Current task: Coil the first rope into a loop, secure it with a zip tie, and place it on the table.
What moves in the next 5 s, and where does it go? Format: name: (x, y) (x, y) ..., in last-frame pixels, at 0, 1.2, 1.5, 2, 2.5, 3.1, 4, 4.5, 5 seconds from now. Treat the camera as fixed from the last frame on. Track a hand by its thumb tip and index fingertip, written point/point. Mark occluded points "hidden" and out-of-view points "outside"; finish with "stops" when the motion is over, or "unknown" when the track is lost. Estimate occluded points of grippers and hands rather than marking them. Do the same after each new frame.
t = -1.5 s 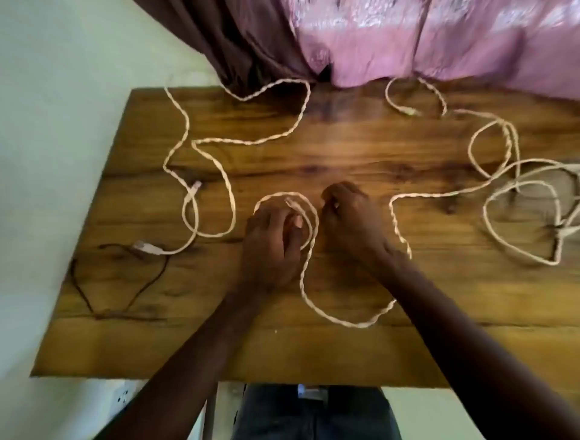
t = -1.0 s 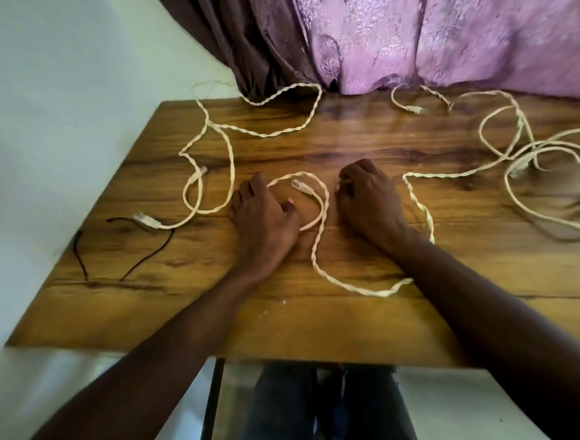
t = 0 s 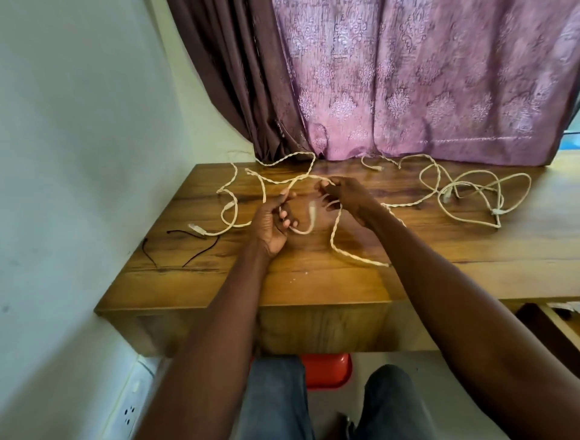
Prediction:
cream twisted network cable: (349, 255) (383, 225) (342, 246) (356, 224) (289, 158) (305, 189) (310, 183) (276, 173) (305, 176)
left hand: (288, 194)/(295, 198) (301, 156)/(309, 163) (297, 171)/(304, 178) (316, 189)/(314, 215) (291, 131)/(302, 127) (299, 181)/(302, 174) (320, 191)/(330, 200) (261, 148)/(259, 140) (302, 167)/(309, 176)
right hand: (325, 183)/(318, 190) (299, 208)/(299, 218) (317, 200)/(318, 205) (328, 167)/(330, 161) (292, 192)/(300, 179) (324, 167)/(321, 181) (318, 160)/(316, 171) (288, 213)/(293, 217) (314, 172)/(311, 183)

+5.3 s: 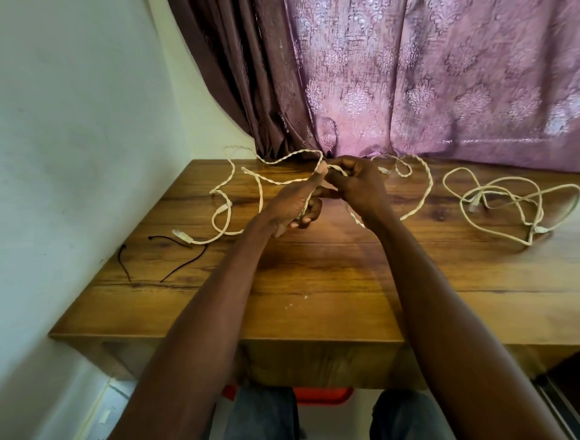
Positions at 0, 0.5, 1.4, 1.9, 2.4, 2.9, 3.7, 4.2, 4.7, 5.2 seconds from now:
cream twisted network cable: (310, 195) (271, 172) (302, 191) (254, 165) (275, 168) (314, 188) (269, 164) (312, 192) (304, 177) (267, 161)
left hand: (323, 167)/(336, 194) (270, 138)/(280, 130) (308, 162)/(323, 197) (248, 136)/(266, 125) (295, 168)/(303, 165) (330, 178)/(341, 202) (293, 161)/(297, 157) (320, 163)/(336, 200) (302, 154)/(327, 161) (294, 156)/(295, 152)
right hand: (319, 170)/(320, 172) (294, 217)/(309, 231) (319, 175)/(315, 165) (311, 200)/(318, 211) (310, 201)/(313, 204) (324, 166)/(323, 166) (301, 211)/(309, 217) (343, 157)/(337, 173) (312, 187)/(315, 192) (295, 204)/(293, 209)

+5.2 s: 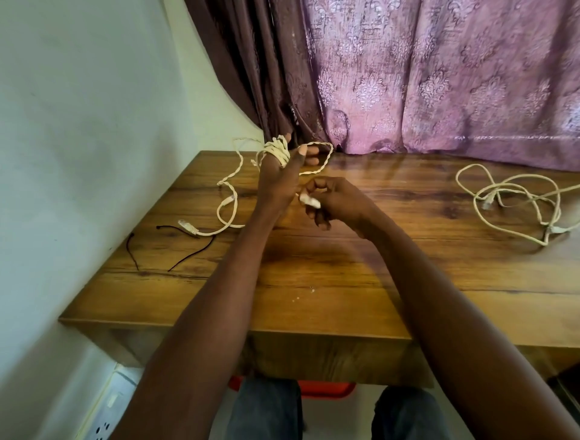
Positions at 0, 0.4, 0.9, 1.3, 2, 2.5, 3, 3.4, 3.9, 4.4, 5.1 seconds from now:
cream twisted network cable: (276, 151) (309, 176) (314, 183) (319, 201) (322, 192) (319, 193) (317, 185) (315, 179) (316, 190) (293, 204) (140, 221)
black zip tie: (193, 254) (193, 254) (193, 254) (193, 254) (193, 254) (193, 254) (193, 254) (193, 254) (193, 254) (193, 254) (180, 261)
left hand: (304, 148)/(305, 143) (316, 160)/(319, 182) (319, 153)/(330, 188) (325, 213)/(339, 203) (323, 187)/(319, 173) (323, 192)/(326, 178) (320, 174)/(321, 167) (316, 160)/(312, 155) (315, 175)/(313, 169) (293, 191)/(298, 188) (128, 201)/(134, 190)
right hand: (304, 197)/(302, 202) (321, 169)/(316, 184) (328, 168)/(332, 169) (318, 195)/(303, 182) (324, 179)/(321, 167) (324, 188)/(315, 165) (328, 168)/(326, 161) (345, 165)/(340, 168) (321, 188)/(332, 181) (297, 201)/(303, 191) (189, 243)/(178, 242)

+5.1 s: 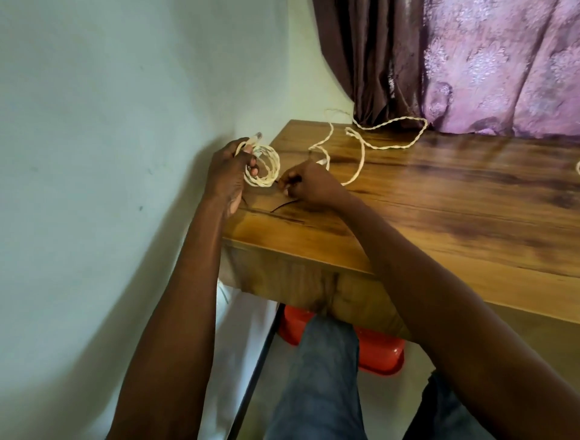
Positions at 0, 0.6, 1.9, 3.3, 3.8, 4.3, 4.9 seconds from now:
cream twisted network cable: (261, 165) (291, 161) (429, 164) (425, 171) (424, 169) (427, 173) (430, 174)
black zip tie: (285, 204) (339, 139) (431, 165) (441, 164) (431, 163) (431, 149) (441, 150)
left hand: (256, 147)/(261, 139) (280, 148)/(285, 143) (425, 149)/(419, 150) (428, 155)/(432, 158) (419, 145)/(427, 153) (426, 143)/(437, 145) (433, 152)/(438, 149)
right hand: (292, 192)/(282, 189) (351, 153)/(341, 148) (445, 168)/(440, 170) (443, 177)/(447, 164) (437, 159)/(433, 163) (437, 154)/(433, 151) (449, 154)/(445, 149)

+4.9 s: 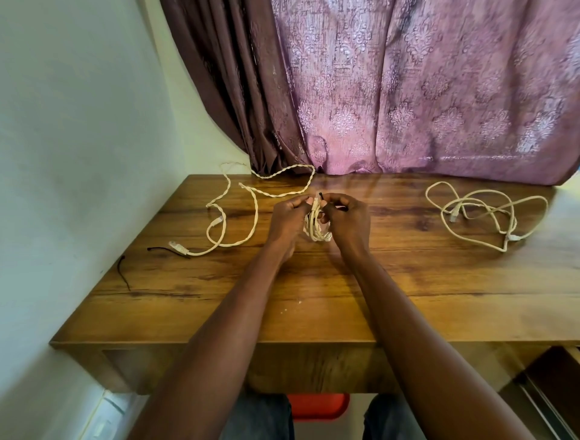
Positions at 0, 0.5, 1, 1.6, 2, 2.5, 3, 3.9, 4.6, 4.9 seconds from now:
cream twisted network cable: (316, 220) (316, 224) (318, 224) (317, 218) (318, 223) (315, 217) (309, 207) (310, 204) (303, 233) (306, 224)
black zip tie: (321, 197) (322, 201) (319, 201) (328, 200) (323, 201) (353, 207) hidden hidden hidden hidden
left hand: (314, 200)/(318, 197) (310, 200)/(312, 198) (322, 206)/(318, 202) (312, 209)/(306, 202) (327, 206)/(315, 204) (306, 211)/(300, 202) (300, 205)/(296, 194) (296, 203)/(299, 191) (305, 228)/(307, 217) (306, 227)/(313, 215)
right hand: (326, 202)/(322, 197) (327, 208)/(320, 205) (324, 210)/(322, 203) (330, 210)/(323, 205) (322, 212)/(318, 207) (367, 203)/(369, 192) (337, 195)/(334, 216) (312, 196)/(312, 214) (308, 222)/(307, 230) (308, 212)/(311, 219)

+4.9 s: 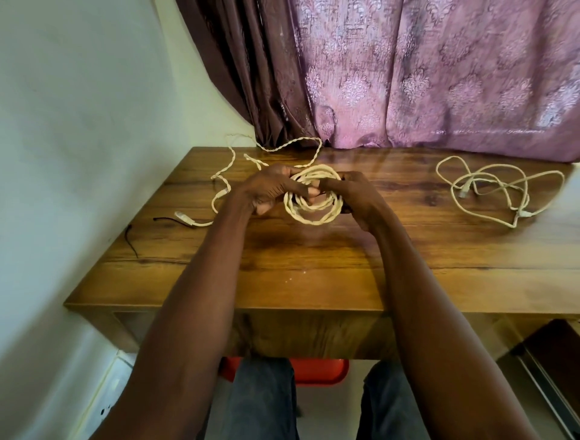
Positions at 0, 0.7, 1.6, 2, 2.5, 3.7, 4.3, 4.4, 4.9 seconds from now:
cream twisted network cable: (313, 195) (315, 184) (318, 185) (319, 175) (306, 173) (319, 175) (319, 187) stops
black zip tie: hidden hidden hidden hidden (340, 161) (316, 181) (312, 189) (311, 192) hidden
left hand: (313, 198)/(320, 186) (314, 155)/(307, 179) (316, 157)/(314, 173) (303, 172)/(305, 167) (296, 168)/(301, 163) (313, 174)/(316, 171) (304, 163)/(308, 175) (305, 163)/(300, 177) (309, 162)/(306, 172)
right hand: (315, 183)/(317, 190) (307, 180)/(306, 191) (322, 187)/(315, 182) (328, 167)/(327, 174) (342, 161)/(349, 153) (325, 185)/(323, 198) (321, 192)/(310, 193) (318, 193)/(309, 194) (318, 171)/(315, 179)

